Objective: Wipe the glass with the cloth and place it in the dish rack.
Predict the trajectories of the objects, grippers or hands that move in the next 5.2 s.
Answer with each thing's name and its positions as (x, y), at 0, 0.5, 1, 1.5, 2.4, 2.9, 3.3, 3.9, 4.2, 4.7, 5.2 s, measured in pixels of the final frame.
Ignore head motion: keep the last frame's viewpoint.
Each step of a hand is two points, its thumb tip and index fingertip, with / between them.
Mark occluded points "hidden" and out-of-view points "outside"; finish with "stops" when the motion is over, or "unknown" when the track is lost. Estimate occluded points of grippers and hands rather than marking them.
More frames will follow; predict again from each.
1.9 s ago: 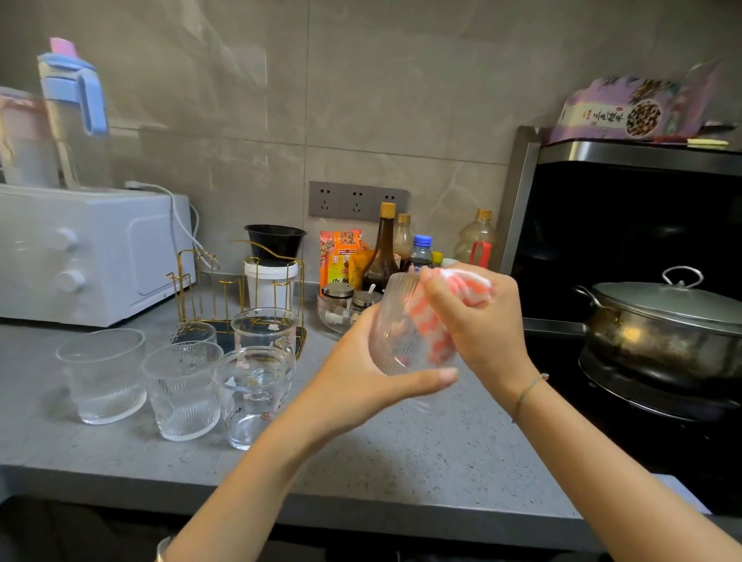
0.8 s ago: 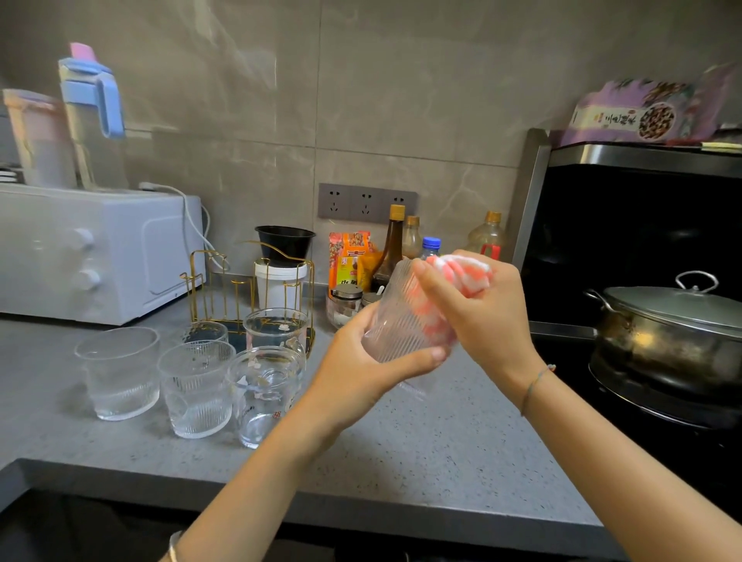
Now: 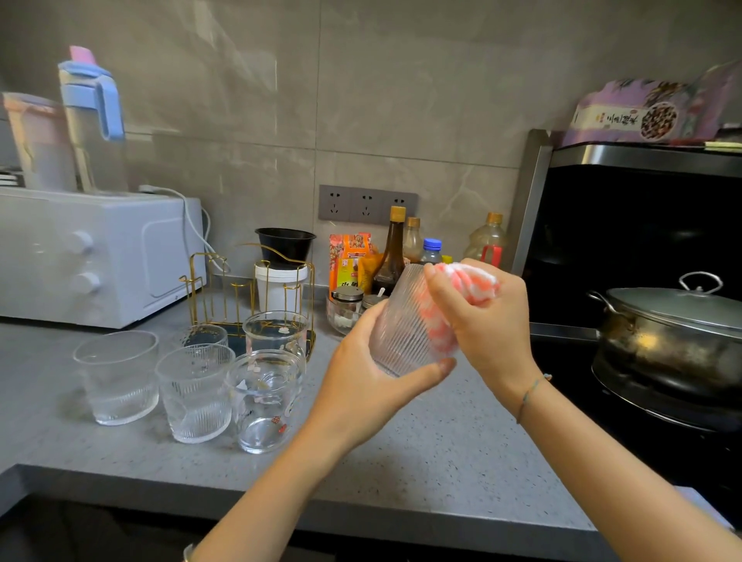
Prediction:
clear ribbed glass: (412, 322) (414, 330) (412, 336) (410, 330) (412, 329) (398, 342) (392, 381) (402, 378) (382, 347) (307, 285) (237, 211)
pink and white striped cloth: (452, 299) (469, 296) (454, 304) (457, 299) (452, 299) (451, 301) (457, 395) (474, 434) stops
left hand: (463, 363)/(419, 298) (403, 317)/(450, 327) (435, 346)/(432, 314) (451, 342)/(425, 307) (465, 358)/(415, 295) (385, 328)/(439, 347) (372, 359)/(409, 374) (398, 359)/(420, 376) (365, 316)/(403, 344) (273, 251)/(327, 313) (169, 260)/(169, 257)
right hand: (426, 263)/(429, 285) (441, 257)/(447, 292) (426, 265)/(430, 298) (427, 266)/(435, 295) (420, 266)/(423, 290) (446, 254)/(423, 282) (460, 364)/(444, 372) (463, 380)/(473, 366) (385, 388)/(387, 314) (296, 316)/(303, 243) (220, 208)/(253, 172)

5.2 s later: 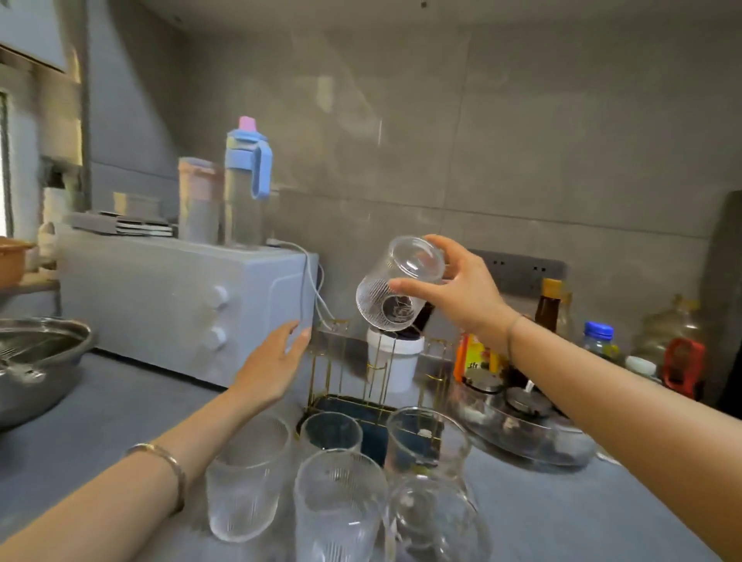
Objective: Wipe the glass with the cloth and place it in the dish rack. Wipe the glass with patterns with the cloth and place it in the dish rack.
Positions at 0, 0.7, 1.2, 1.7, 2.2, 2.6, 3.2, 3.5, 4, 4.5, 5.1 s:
clear ribbed glass: (397, 284) (344, 312) (341, 345) (340, 349) stops
Hello Kitty patterned glass: (436, 524) (436, 524) (436, 524) (436, 524) (436, 524) (436, 524) (436, 524) (436, 524) (436, 524) outside outside
left hand: (307, 329)/(302, 322) (315, 335)/(319, 340) (315, 335)/(321, 340) (316, 335)/(322, 345) (317, 337)/(323, 353) (317, 337)/(321, 355) (340, 327)/(339, 325) (404, 394)/(394, 383) outside/(410, 455) outside/(539, 463) outside/(594, 487)
right hand: (388, 283)/(415, 239) (328, 284)/(358, 287) (319, 323)/(348, 324) (329, 330)/(352, 320) (326, 324)/(349, 314) (324, 319)/(347, 314) (375, 309)/(371, 301) (424, 378)/(414, 362) (508, 509)/(492, 478) outside/(679, 553) outside

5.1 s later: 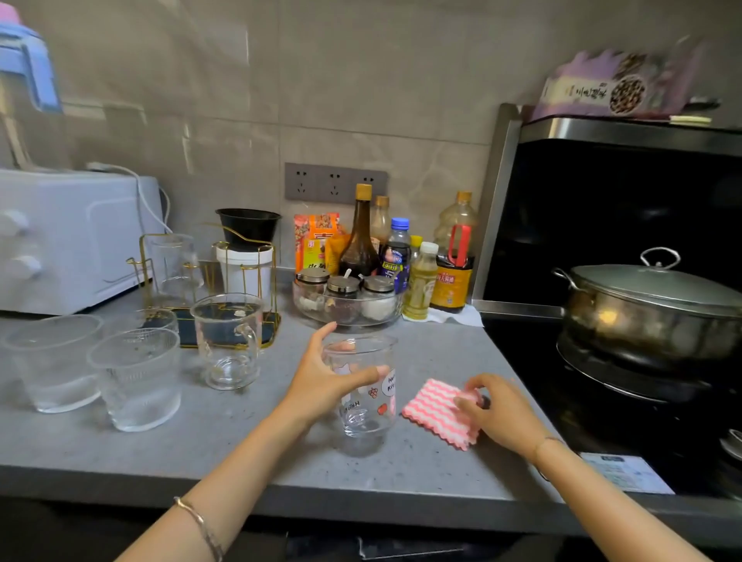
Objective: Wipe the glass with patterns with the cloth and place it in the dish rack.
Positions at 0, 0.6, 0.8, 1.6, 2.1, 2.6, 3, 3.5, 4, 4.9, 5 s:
pink and white striped cloth: (444, 411) (438, 408) (433, 412) (355, 361) (368, 312) (362, 342) (351, 347) (361, 306) (353, 331) (372, 304) (364, 309)
Hello Kitty patterned glass: (362, 388) (368, 368) (357, 361) (351, 338) (358, 336) (354, 337) (349, 317) (354, 332) (350, 329) (359, 336) (354, 336)
left hand: (391, 371)/(342, 321) (360, 334)/(389, 353) (337, 323)/(377, 343) (331, 307)/(378, 333) (344, 299)/(380, 301) (331, 302)/(384, 310) (328, 288)/(384, 305) (324, 293)/(373, 293) (329, 289)/(379, 302) (340, 291)/(381, 301) (333, 286)/(378, 294)
right hand: (454, 398)/(461, 395) (446, 386)/(461, 378) (432, 407)/(435, 409) (344, 395)/(324, 351) (352, 312)/(346, 267) (349, 344)/(338, 301) (339, 350)/(330, 301) (354, 304)/(340, 258) (342, 336)/(331, 287) (361, 301)/(347, 260) (352, 308)/(339, 265)

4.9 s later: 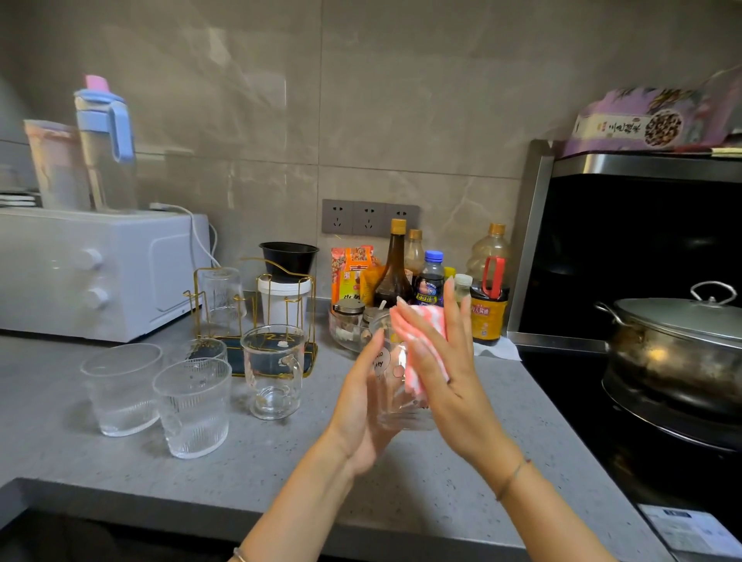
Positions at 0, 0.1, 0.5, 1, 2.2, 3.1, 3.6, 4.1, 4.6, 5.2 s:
pink and white striped cloth: (421, 342) (414, 347) (397, 405) (412, 352) (402, 411) (398, 414) (415, 362) (411, 378) (392, 417) (416, 357)
Hello Kitty patterned glass: (402, 371) (398, 371) (391, 357) (396, 369) (394, 363) (391, 362) (397, 375) (389, 381) (387, 365) (397, 380)
left hand: (387, 328)/(426, 338) (381, 323)/(422, 331) (368, 318)/(407, 342) (376, 318)/(419, 327) (368, 317)/(419, 331) (373, 324)/(413, 337) (377, 330)/(424, 343) (375, 340)/(426, 355) (369, 332)/(419, 356) (380, 341)/(422, 350)
right hand: (412, 339)/(397, 299) (403, 347)/(389, 305) (380, 416)/(361, 366) (393, 357)/(387, 309) (387, 419)/(371, 361) (386, 417)/(368, 363) (399, 361)/(389, 314) (398, 377)/(388, 325) (380, 419)/(371, 358) (402, 359)/(400, 308)

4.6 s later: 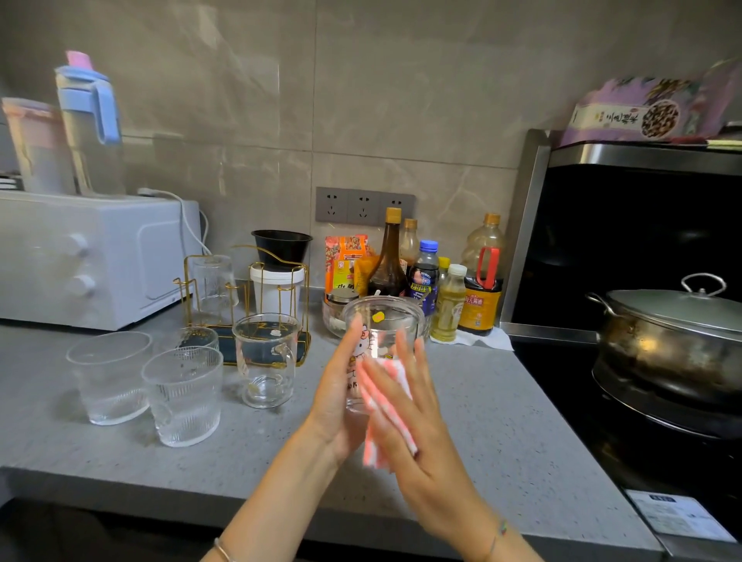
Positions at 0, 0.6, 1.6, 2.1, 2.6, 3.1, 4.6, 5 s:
pink and white striped cloth: (386, 406) (411, 345) (411, 347) (397, 367) (407, 356) (477, 327) (408, 429) (409, 436)
Hello Kitty patterned glass: (381, 353) (391, 368) (385, 364) (386, 350) (403, 366) (367, 363) (404, 425) (406, 430)
left hand: (363, 321)/(414, 345) (374, 329)/(416, 339) (367, 333)/(423, 341) (358, 323)/(423, 342) (376, 338)/(424, 343) (360, 329)/(387, 344) (386, 414)/(381, 392) (375, 377)/(385, 412)
right hand: (374, 407)/(365, 346) (396, 347)/(395, 296) (399, 352)/(415, 298) (384, 404)/(383, 357) (372, 390)/(388, 328) (483, 306)/(452, 289) (384, 469)/(374, 436) (383, 493)/(366, 441)

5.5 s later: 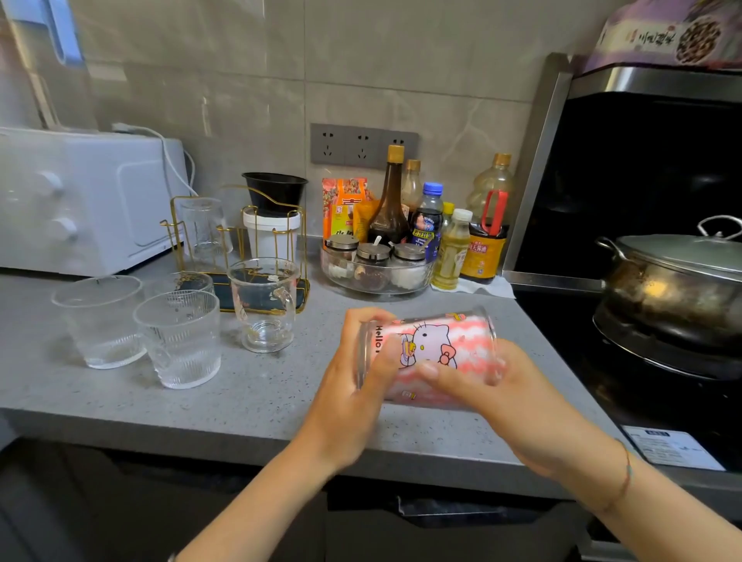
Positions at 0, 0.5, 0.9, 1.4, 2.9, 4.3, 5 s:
pink and white striped cloth: (438, 357) (432, 354) (434, 348) (422, 354) (423, 355) (442, 339) (435, 347)
Hello Kitty patterned glass: (428, 358) (423, 355) (427, 349) (420, 353) (415, 344) (434, 341) (432, 344)
left hand: (404, 337)/(402, 321) (403, 318)/(395, 334) (392, 312)/(405, 314) (396, 324)/(394, 325) (374, 306)/(403, 340) (399, 319)/(402, 305) (404, 339)/(396, 306)
right hand: (416, 368)/(394, 349) (404, 379)/(387, 346) (414, 355)/(398, 344) (397, 387)/(389, 353) (395, 388)/(385, 362) (426, 334)/(400, 321) (432, 332)/(404, 333)

